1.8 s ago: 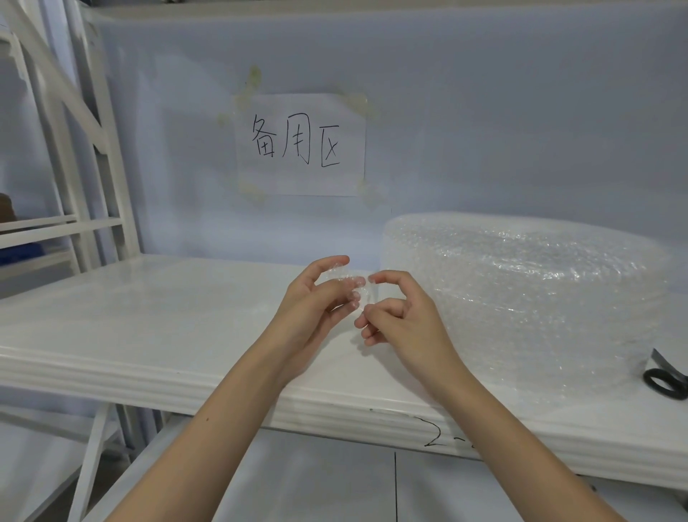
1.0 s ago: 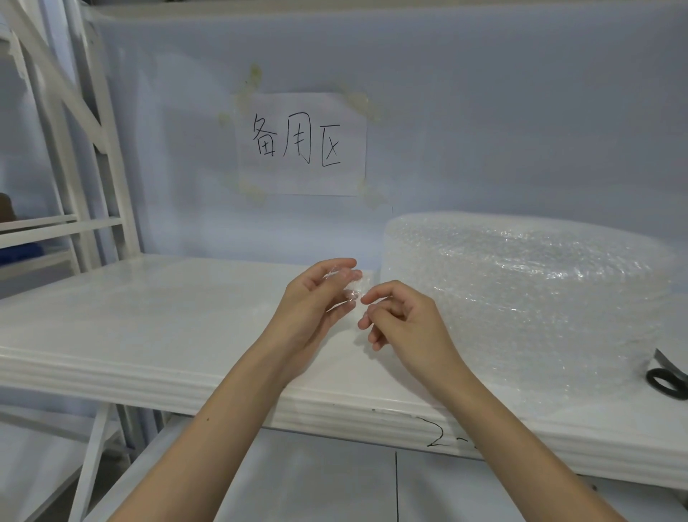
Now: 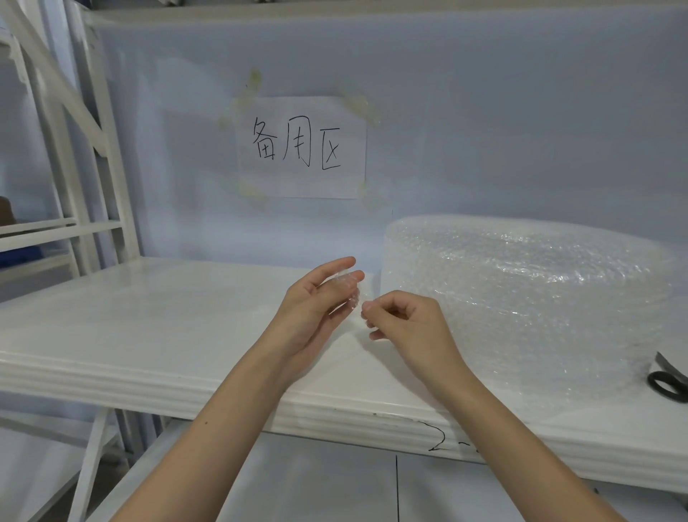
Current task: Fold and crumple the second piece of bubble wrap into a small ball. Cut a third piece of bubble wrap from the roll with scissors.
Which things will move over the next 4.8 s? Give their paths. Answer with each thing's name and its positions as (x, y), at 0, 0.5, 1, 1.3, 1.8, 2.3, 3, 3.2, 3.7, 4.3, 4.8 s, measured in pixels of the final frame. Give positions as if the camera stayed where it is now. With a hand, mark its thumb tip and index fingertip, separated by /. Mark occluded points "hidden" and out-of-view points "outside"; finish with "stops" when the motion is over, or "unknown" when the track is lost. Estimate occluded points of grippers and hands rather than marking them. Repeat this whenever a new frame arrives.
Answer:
black-handled scissors: (670, 380) (670, 380) (670, 380) (670, 380) (670, 380) (670, 380) (670, 380) (670, 380) (670, 380) (670, 380) outside
small bubble wrap piece: (356, 296) (356, 295) (360, 300) (358, 317) (347, 312) (304, 317) (296, 317) stops
left hand: (355, 283)/(357, 263) (351, 281)/(352, 261) (350, 285)/(350, 256) (355, 292)/(354, 258) (336, 269)/(337, 250) (253, 265)/(265, 257) (250, 266)/(266, 259) (251, 266)/(266, 261) (262, 271)/(278, 270) (535, 369)/(528, 391) (569, 405)/(580, 415)
right hand: (364, 304)/(361, 317) (363, 308)/(365, 322) (363, 315)/(371, 293) (354, 304)/(348, 306) (352, 310)/(347, 316) (319, 315)/(325, 310) (329, 308)/(341, 314) (319, 308)/(333, 320) (338, 327)/(355, 355) (678, 364)/outside outside

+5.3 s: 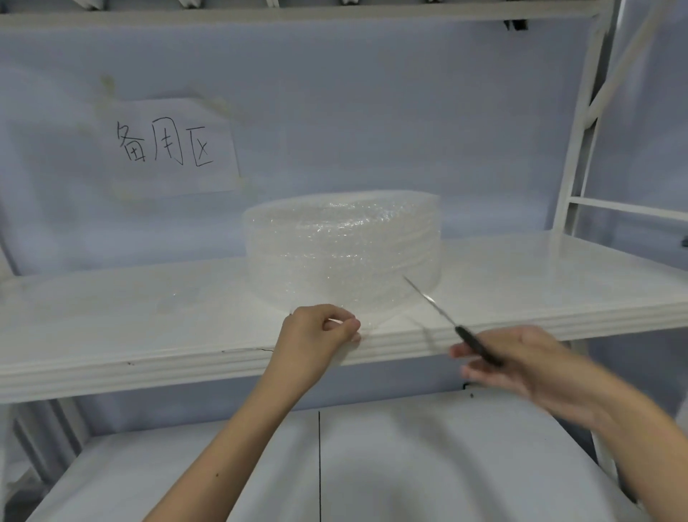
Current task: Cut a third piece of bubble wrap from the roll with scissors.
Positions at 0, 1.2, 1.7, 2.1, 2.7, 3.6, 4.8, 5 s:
black-handled scissors: (456, 326) (377, 353) (375, 349) (369, 332) (368, 334) (365, 308) (412, 201) (455, 226)
small bubble wrap piece: hidden hidden hidden hidden (343, 312) (352, 338) (338, 357) (298, 326)
left hand: (353, 318)/(359, 325) (349, 323)/(350, 329) (358, 339)/(354, 341) (357, 336)/(352, 338) (347, 297)/(351, 315) (350, 308)/(353, 329) (336, 328)/(343, 344) (305, 304)/(315, 303)
right hand: (466, 355)/(458, 364) (375, 357)/(381, 392) (371, 351)/(382, 385) (363, 334)/(374, 367) (365, 346)/(376, 377) (365, 313)/(358, 345) (391, 202)/(380, 235) (437, 223)/(438, 253)

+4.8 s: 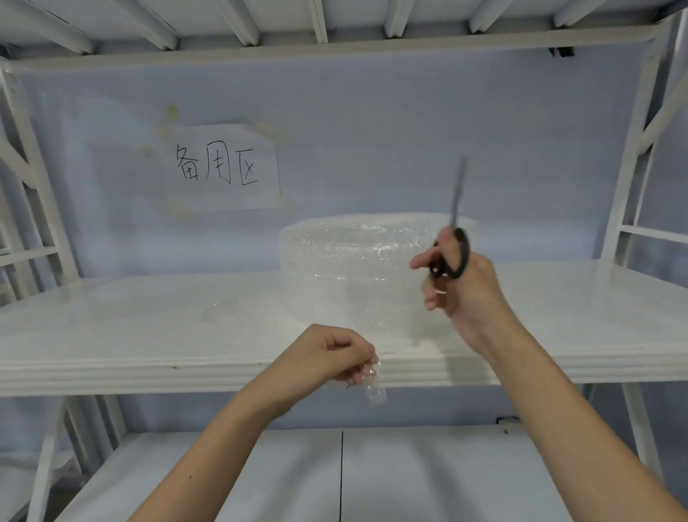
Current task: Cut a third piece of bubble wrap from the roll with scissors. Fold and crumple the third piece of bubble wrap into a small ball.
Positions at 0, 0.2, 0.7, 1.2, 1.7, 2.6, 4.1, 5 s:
black-handled scissors: (453, 229) (496, 254) (487, 299) (478, 311) (461, 309) (422, 305) hidden hidden
small bubble wrap piece: (372, 380) (331, 345) (305, 328) (296, 333) (291, 331) (210, 275) (220, 293) (212, 288)
left hand: (370, 350)/(377, 367) (341, 324)/(350, 323) (312, 310)/(320, 297) (303, 315)/(312, 302) (297, 315)/(305, 306) (222, 263)/(230, 259) (229, 278)/(232, 269) (219, 271)/(218, 278)
right hand: (432, 229)/(419, 261) (476, 250)/(476, 280) (479, 304)/(503, 322) (480, 319)/(497, 328) (419, 293)/(441, 320) (232, 261)/(228, 253) (231, 270)/(227, 276) (228, 285)/(226, 274)

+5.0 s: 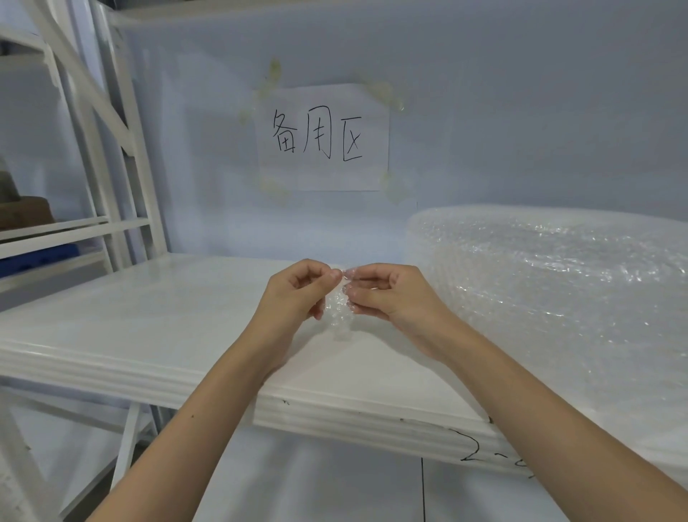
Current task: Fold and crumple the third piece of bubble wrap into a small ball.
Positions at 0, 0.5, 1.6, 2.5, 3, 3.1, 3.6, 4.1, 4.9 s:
small bubble wrap piece: (339, 301) (343, 298) (295, 289) (277, 313) (284, 315) (284, 315) (284, 315) (284, 315) (330, 294)
left hand: (338, 273)/(335, 283) (344, 283)/(341, 280) (265, 259)/(279, 259) (266, 271)/(280, 266) (260, 270)/(276, 265) (259, 270)/(276, 265) (263, 272)/(279, 268) (263, 272)/(279, 267) (269, 271)/(283, 266)
right hand: (348, 293)/(345, 278) (353, 288)/(348, 273) (312, 273)/(312, 274) (291, 302)/(298, 301) (330, 279)/(325, 280) (329, 287)/(324, 286) (306, 318)/(307, 306) (315, 298)/(301, 276) (319, 255)/(312, 255)

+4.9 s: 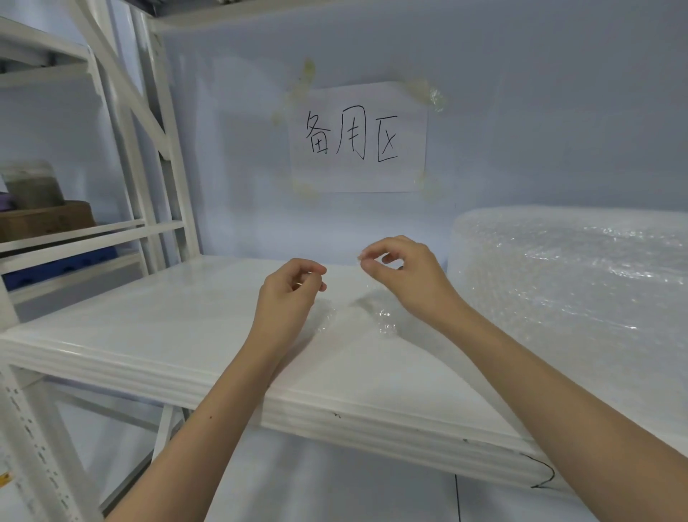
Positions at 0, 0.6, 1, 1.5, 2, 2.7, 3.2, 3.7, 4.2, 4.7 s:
small bubble wrap piece: (380, 301) (359, 289) (355, 291) (349, 301) (341, 287) (340, 288) (353, 299) (330, 317) stops
left hand: (311, 276)/(325, 272) (354, 286)/(360, 294) (346, 281)/(354, 286) (340, 282)/(348, 279) (329, 271)/(341, 269) (334, 275)/(335, 259) (322, 260)/(323, 251) (286, 261)/(303, 257) (278, 259)/(301, 260) (275, 255)/(302, 261)
right hand: (364, 260)/(358, 260) (355, 259)/(354, 255) (353, 265)/(350, 260) (352, 266)/(347, 262) (344, 289)/(338, 286) (340, 289)/(343, 302) (344, 288)/(349, 298) (339, 306)/(344, 310) (341, 313)/(348, 317) (343, 318)/(353, 319)

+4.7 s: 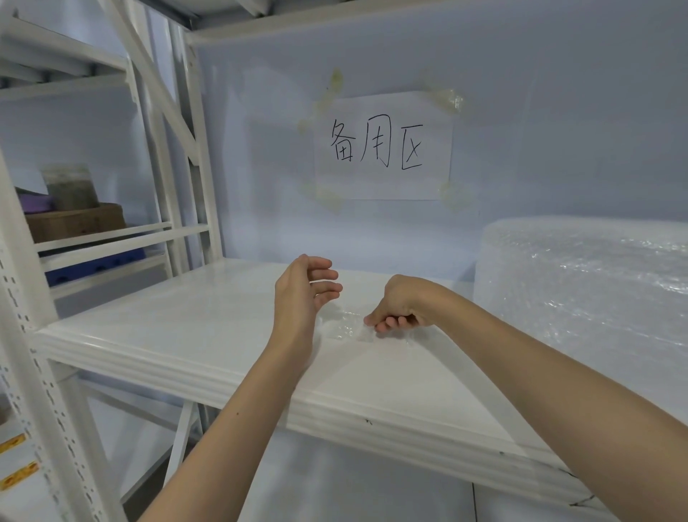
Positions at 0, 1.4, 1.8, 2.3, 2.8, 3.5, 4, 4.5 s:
small bubble wrap piece: (356, 325) (361, 322) (369, 309) (380, 290) (378, 288) (380, 293) (389, 311) (386, 316)
left hand: (305, 260)/(331, 266) (311, 263)/(336, 272) (345, 273)/(357, 269) (377, 291)/(377, 265) (377, 285)/(380, 275) (374, 278)/(379, 279) (371, 286)/(380, 283) (372, 288)/(381, 280)
right hand: (368, 324)/(379, 326) (393, 327)/(422, 333) (410, 278)/(409, 292) (388, 300)/(381, 306) (380, 305)/(393, 262) (388, 305)/(383, 304) (390, 287)/(382, 307) (389, 306)/(387, 310)

